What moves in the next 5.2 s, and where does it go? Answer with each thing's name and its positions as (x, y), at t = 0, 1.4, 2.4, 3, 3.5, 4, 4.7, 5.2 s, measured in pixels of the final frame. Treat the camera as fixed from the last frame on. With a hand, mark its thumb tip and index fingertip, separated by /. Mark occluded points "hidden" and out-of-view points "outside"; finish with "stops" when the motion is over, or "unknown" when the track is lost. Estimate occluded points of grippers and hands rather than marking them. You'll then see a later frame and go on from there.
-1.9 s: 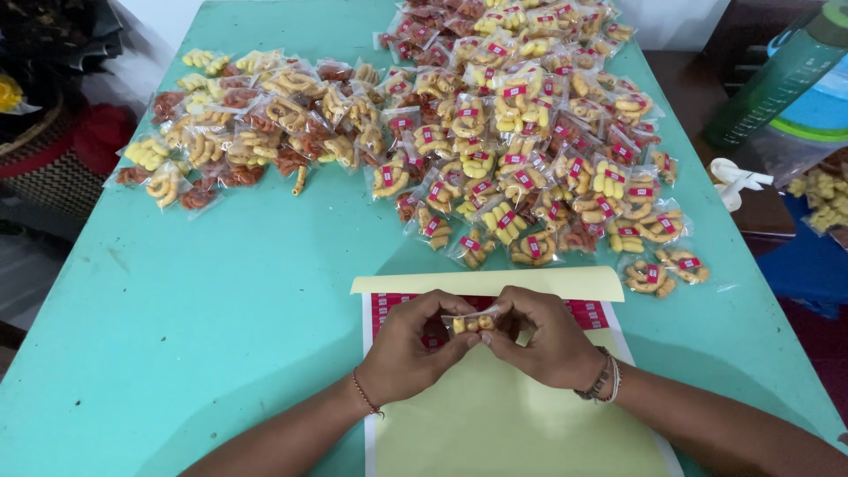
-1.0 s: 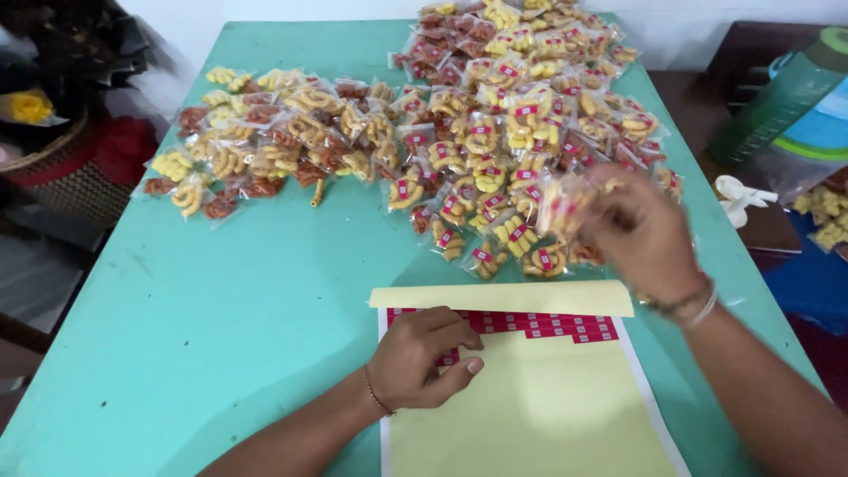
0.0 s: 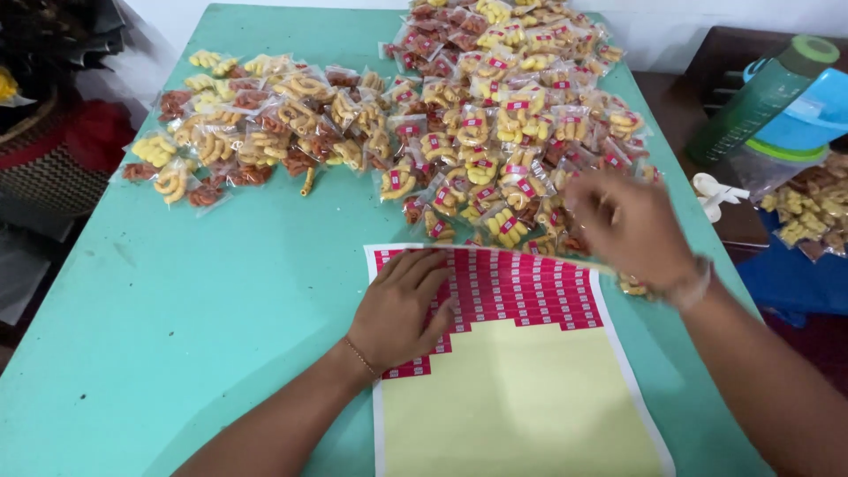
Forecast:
left hand: (449, 299)/(449, 273) (431, 333)/(443, 289) (420, 304)/(435, 285) (419, 305)/(436, 286) (418, 304)/(435, 285) (421, 301)/(436, 294) (319, 157)/(327, 138) (311, 159)/(296, 157)
right hand: (573, 199)/(560, 189) (479, 342)/(480, 335) (478, 341)/(484, 333) (479, 341)/(479, 332) (472, 337)/(475, 328) (480, 322)/(483, 320) (472, 326)/(476, 317) (475, 326)/(475, 314)

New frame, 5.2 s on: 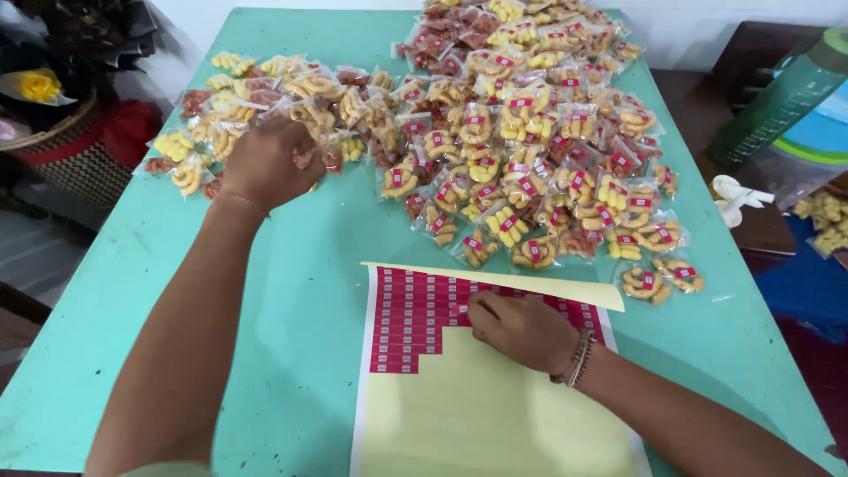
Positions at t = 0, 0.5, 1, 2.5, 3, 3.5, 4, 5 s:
clear packet of curved golden snacks: (302, 148) (467, 300) (472, 314) (482, 327) stops
small red label sticker: (461, 309) (490, 275) (504, 264) (484, 324) stops
left hand: (315, 157)/(301, 154) (446, 314)/(446, 300) (453, 329)/(460, 304) (465, 357)/(470, 314) (467, 359)/(472, 319) (468, 357)/(473, 318) (469, 356)/(470, 321) (468, 357)/(465, 327)
right hand: (470, 326)/(471, 314) (493, 298)/(498, 294) (510, 271)/(515, 269) (497, 328)/(513, 338) (497, 331)/(508, 338) stops

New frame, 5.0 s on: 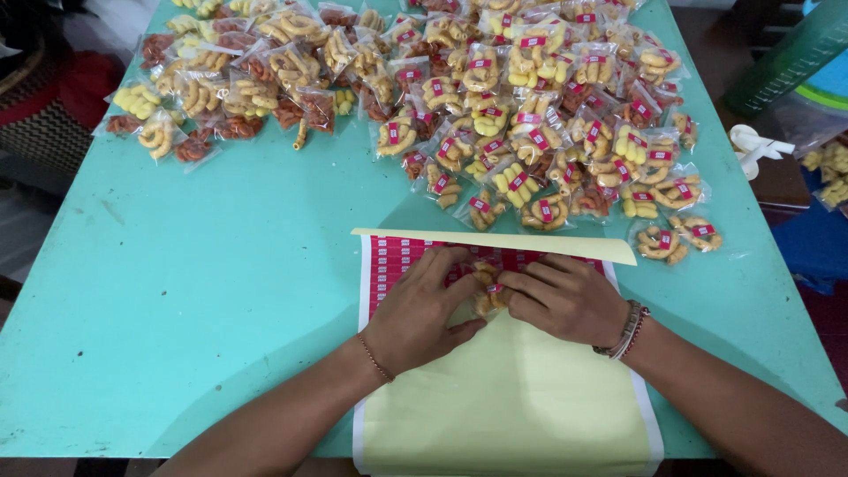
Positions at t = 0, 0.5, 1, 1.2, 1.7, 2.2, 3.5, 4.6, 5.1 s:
left hand: (475, 321)/(473, 290) (476, 321)/(474, 289) (477, 313)/(476, 286) (477, 318)/(480, 289) (480, 306)/(480, 288) (487, 304)/(497, 258) (482, 299)/(502, 265) (476, 300)/(497, 265) (478, 302)/(493, 260)
right hand: (502, 297)/(523, 303) (499, 297)/(512, 297) (504, 289)/(509, 276) (505, 291)/(509, 277) (501, 297)/(506, 281) (495, 303)/(505, 286) (502, 296)/(509, 280) stops

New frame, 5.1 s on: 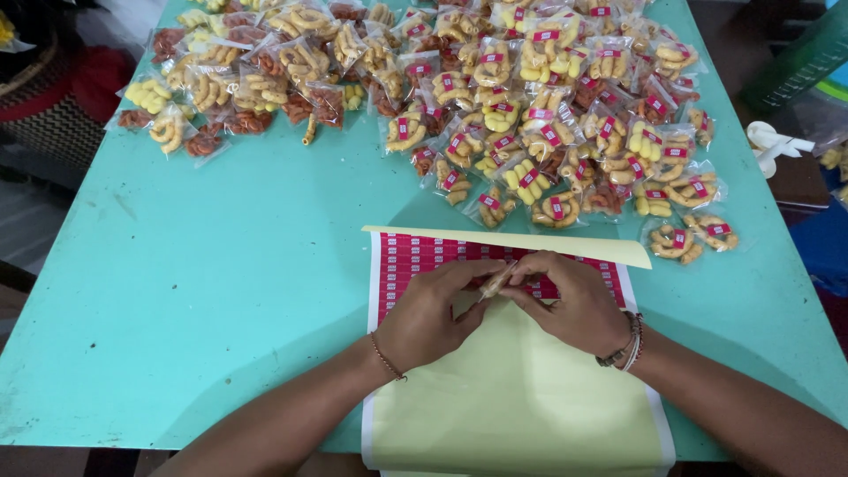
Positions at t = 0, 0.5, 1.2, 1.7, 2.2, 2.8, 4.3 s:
clear packet of curved golden snacks: (494, 284) (493, 282) (492, 281) (494, 283) (497, 279) (568, 212) hidden
left hand: (487, 300)/(503, 258) (489, 301)/(501, 261) (485, 299)/(499, 265) (482, 299)/(498, 267) (484, 299)/(494, 269) (456, 270)/(457, 273) (310, 145)/(300, 130)
right hand: (509, 294)/(516, 274) (510, 293)/(517, 277) (512, 289)/(523, 271) (508, 287)/(509, 274) (520, 289)/(517, 277) (596, 217)/(600, 203) (498, 362)/(491, 355)

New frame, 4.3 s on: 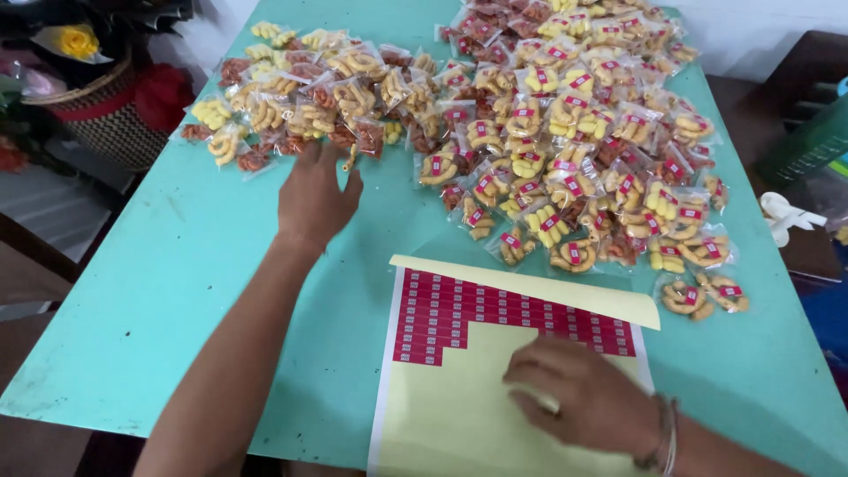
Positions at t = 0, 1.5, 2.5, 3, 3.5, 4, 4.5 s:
clear packet of red-brown snacks: (367, 136) (494, 347) (493, 342) (493, 339) (490, 322) (483, 316) (487, 325)
left hand: (354, 171)/(346, 157) (501, 374)/(500, 335) (489, 369)/(478, 325) (487, 371)/(474, 323) (479, 337)/(481, 319) (482, 336)/(486, 318) (490, 347)/(485, 317)
right hand: (512, 394)/(506, 385) (539, 332)/(547, 330) (539, 333)/(548, 338) (544, 335)/(554, 345) (540, 336)/(554, 343) (540, 334)/(549, 335) (541, 331)/(552, 342)

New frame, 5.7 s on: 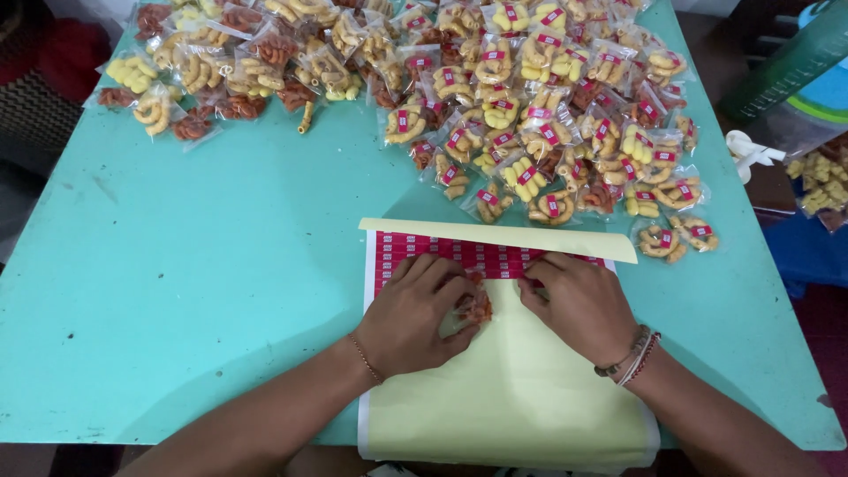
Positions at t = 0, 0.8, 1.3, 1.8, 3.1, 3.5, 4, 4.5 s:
right hand: (526, 292)/(528, 282) (525, 291)/(533, 295) (522, 288)/(530, 291) (521, 292)/(530, 297) (518, 297)/(524, 294) (526, 296)/(506, 301) (533, 285)/(525, 293) (534, 275)/(525, 290)

